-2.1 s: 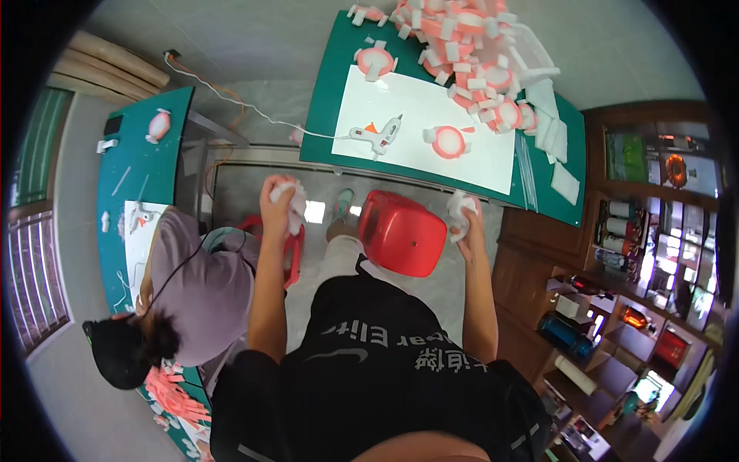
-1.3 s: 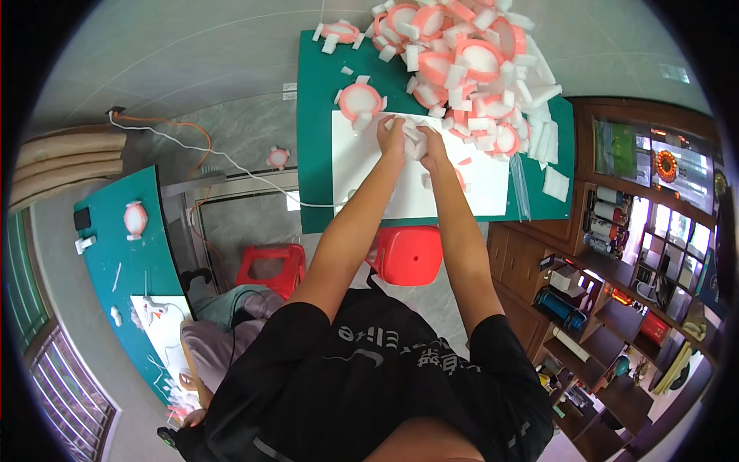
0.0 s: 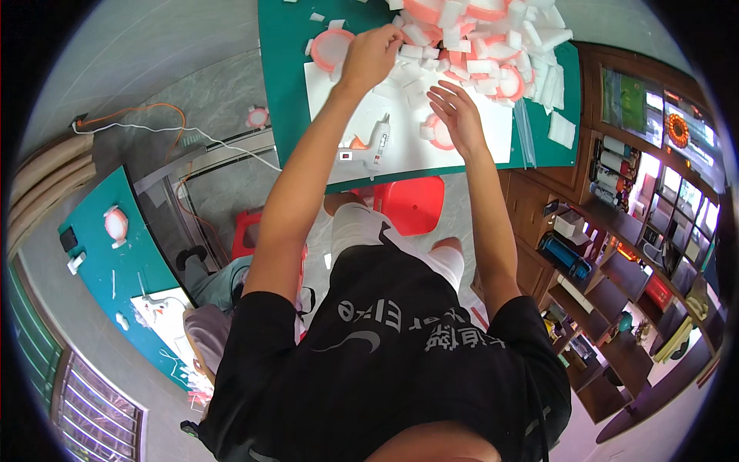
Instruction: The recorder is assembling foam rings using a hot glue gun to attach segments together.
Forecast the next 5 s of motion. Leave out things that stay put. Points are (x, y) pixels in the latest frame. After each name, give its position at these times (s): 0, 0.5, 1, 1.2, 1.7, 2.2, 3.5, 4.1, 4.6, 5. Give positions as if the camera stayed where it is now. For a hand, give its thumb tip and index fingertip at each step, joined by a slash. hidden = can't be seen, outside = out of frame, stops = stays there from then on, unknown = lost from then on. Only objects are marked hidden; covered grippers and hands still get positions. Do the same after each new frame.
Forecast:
white hot glue gun: (376, 141) (376, 141) (376, 141) (376, 141) (376, 141) (376, 141) (376, 141) (350, 120) (356, 146) (397, 179)
white foam block: hidden hidden hidden hidden hidden hidden (430, 149) (444, 138) (443, 139) (433, 152)
left hand: (400, 41)/(397, 38) (362, 35)/(363, 21) (432, 292)/(313, 157) (449, 307)/(356, 109) (435, 306)/(450, 187) (227, 213)/(193, 194) (403, 160)/(415, 150) (323, 144)/(339, 121) (339, 162)/(348, 146) (379, 175)/(387, 170)
right hand: (448, 95)/(440, 82) (500, 142)/(496, 134) (481, 139)/(481, 135) (482, 137)/(481, 134) (483, 134)/(482, 131) (484, 128)/(482, 125) (436, 156)/(435, 144) (450, 143)/(451, 136) (451, 146)/(452, 145) (440, 157)/(442, 159)

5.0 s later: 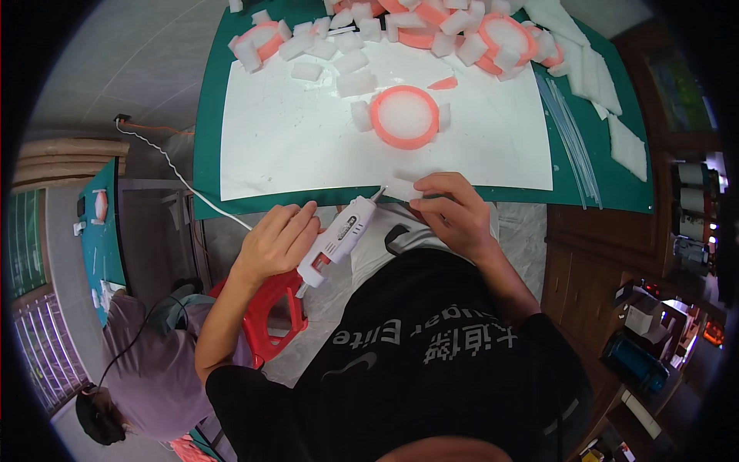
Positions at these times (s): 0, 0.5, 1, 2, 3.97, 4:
white hot glue gun: (337, 238) (329, 236) (272, 152) stops
white foam block: (402, 189) (399, 190) (426, 165) (399, 145) (406, 139) (406, 140)
left hand: (308, 229)/(311, 216) (301, 233)/(304, 215) (250, 188)/(255, 158) (405, 159)/(406, 109) (365, 115)/(355, 96) (365, 118)/(355, 96)
right hand: (420, 203)/(417, 202) (420, 205)/(418, 204) (444, 181)/(438, 172) (421, 157)/(404, 139) (438, 102)/(431, 95) (442, 100)/(432, 93)

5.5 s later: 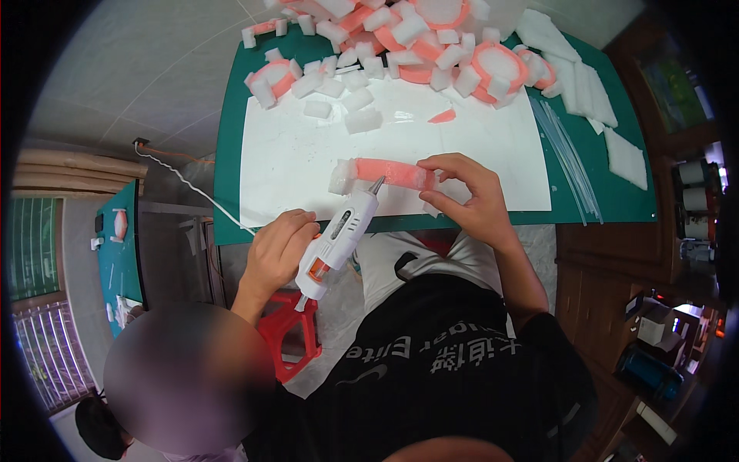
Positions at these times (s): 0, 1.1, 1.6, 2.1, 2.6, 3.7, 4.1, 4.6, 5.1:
white hot glue gun: (338, 239) (282, 177) stops
pink foam ring with white center: (390, 176) (416, 156) (406, 150) (407, 153) (414, 153) (414, 158) (408, 173) (271, 69) outside
white foam block: (318, 109) (318, 109) (317, 108) (385, 145) (397, 142) (372, 143) (361, 160) (215, 86) (159, 4)
left hand: (314, 241)/(311, 224) (262, 172)/(272, 147) (305, 117)/(317, 98) (383, 159)/(383, 131) (402, 155)/(401, 135) (366, 153)/(368, 122) (379, 179)/(362, 133) (232, 88)/(223, 68) (177, 2)/(166, 4)
right hand: (426, 196)/(423, 164) (447, 172)/(447, 147) (435, 165)/(434, 141) (429, 170)/(428, 144) (431, 170)/(431, 145) (455, 159)/(444, 142) (446, 199)/(435, 150) (460, 193)/(455, 162) (445, 200)/(440, 180)

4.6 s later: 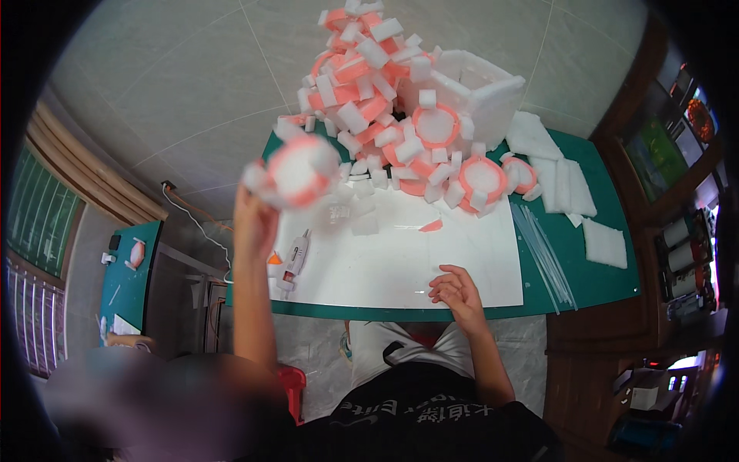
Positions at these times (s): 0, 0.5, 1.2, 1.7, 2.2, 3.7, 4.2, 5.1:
pink foam ring with white center: (299, 172) (258, 68) (298, 128) stops
pink foam ring with white center: (136, 254) (136, 254) (136, 254) (136, 254) (136, 254) (384, 295) (409, 285) (392, 270)
white foam block: (256, 178) (219, 77) hidden hidden hidden hidden hidden hidden
left hand: (268, 181)/(262, 159) (232, 81)/(223, 76) (260, 141)/(255, 138) (223, 235)/(223, 232) (155, 256)/(134, 255) (328, 308)/(380, 273) (333, 305)/(361, 265) (266, 278)/(272, 258)
right hand: (440, 292)/(438, 265) (427, 297)/(425, 280) (430, 296)/(427, 285) (436, 293)/(433, 284) (452, 281)/(454, 273) (397, 311)/(400, 265) (433, 300)/(432, 272) (421, 285)/(421, 263)

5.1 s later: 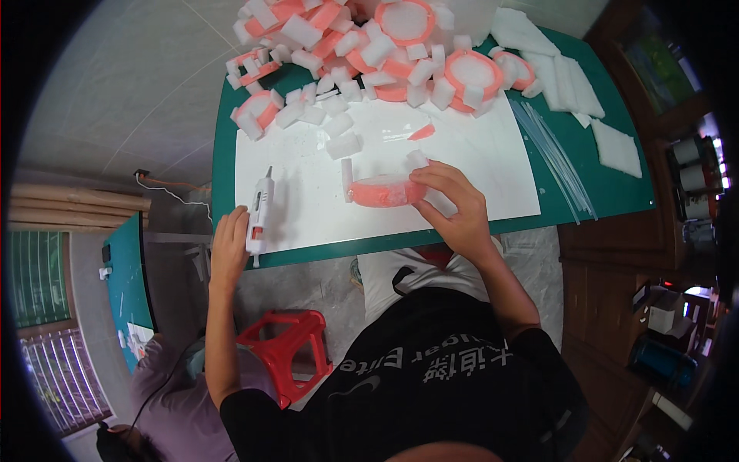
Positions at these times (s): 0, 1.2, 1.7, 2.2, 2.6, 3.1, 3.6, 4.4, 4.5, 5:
white hot glue gun: (260, 213) (285, 226) (258, 221) stops
white foam block: (343, 146) (343, 146) (343, 146) (368, 162) (388, 165) (383, 160) (378, 177) (348, 167) (343, 166) (339, 184)
left hand: (249, 233)/(250, 210) (277, 250)/(277, 223) (315, 174)/(321, 148) (363, 184)/(349, 164) (388, 185)/(373, 172) (378, 180)/(366, 174) (374, 189)/(364, 166) (319, 170)/(328, 170) (312, 168)/(330, 167) (322, 199)/(320, 183)
right hand: (421, 203)/(416, 177) (415, 204)/(405, 183) (426, 199)/(420, 179) (420, 196)/(415, 173) (418, 191)/(416, 168) (437, 207)/(426, 164) (429, 211)/(435, 144) (440, 191)/(425, 149) (437, 188)/(425, 149) (443, 207)/(433, 151)

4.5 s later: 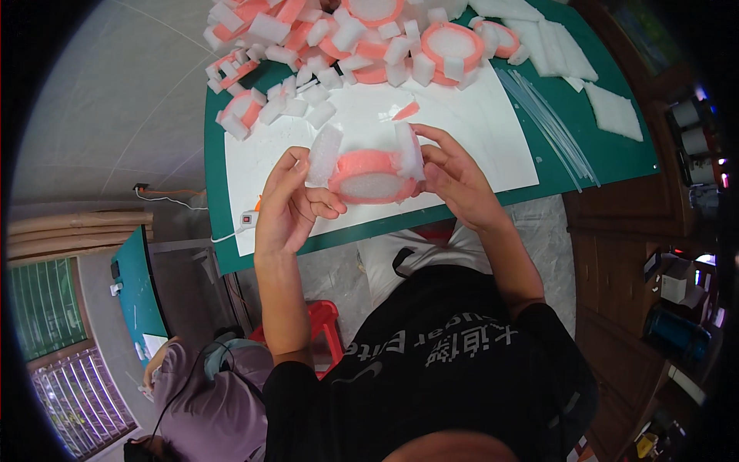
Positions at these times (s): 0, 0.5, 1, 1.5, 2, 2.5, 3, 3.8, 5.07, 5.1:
white hot glue gun: (251, 217) (251, 217) (251, 217) (251, 217) (251, 217) (251, 217) (275, 211) (315, 246) (269, 215) (269, 215)
pink foam ring with white center: (371, 177) (372, 185) (373, 194) (356, 166) (381, 161) (380, 158) (376, 172) (369, 184) stops
white foam block: (323, 155) (318, 175) (320, 191) (335, 214) (383, 224) hidden hidden hidden hidden hidden
left hand: (293, 161)/(311, 158) (302, 191)/(301, 175) (316, 211)/(291, 190) (342, 237)/(295, 209) (374, 239)/(360, 221) (250, 225)/(254, 199) (257, 232)/(262, 207) (292, 254)/(292, 234) (322, 127)/(320, 114) (321, 127)/(319, 114)
right hand: (421, 166)/(407, 127) (428, 186)/(413, 129) (421, 205)/(416, 132) (464, 186)/(438, 116) (404, 193)/(409, 126) (399, 183)/(406, 128) (403, 193)/(394, 144) (404, 199)/(387, 153) stops

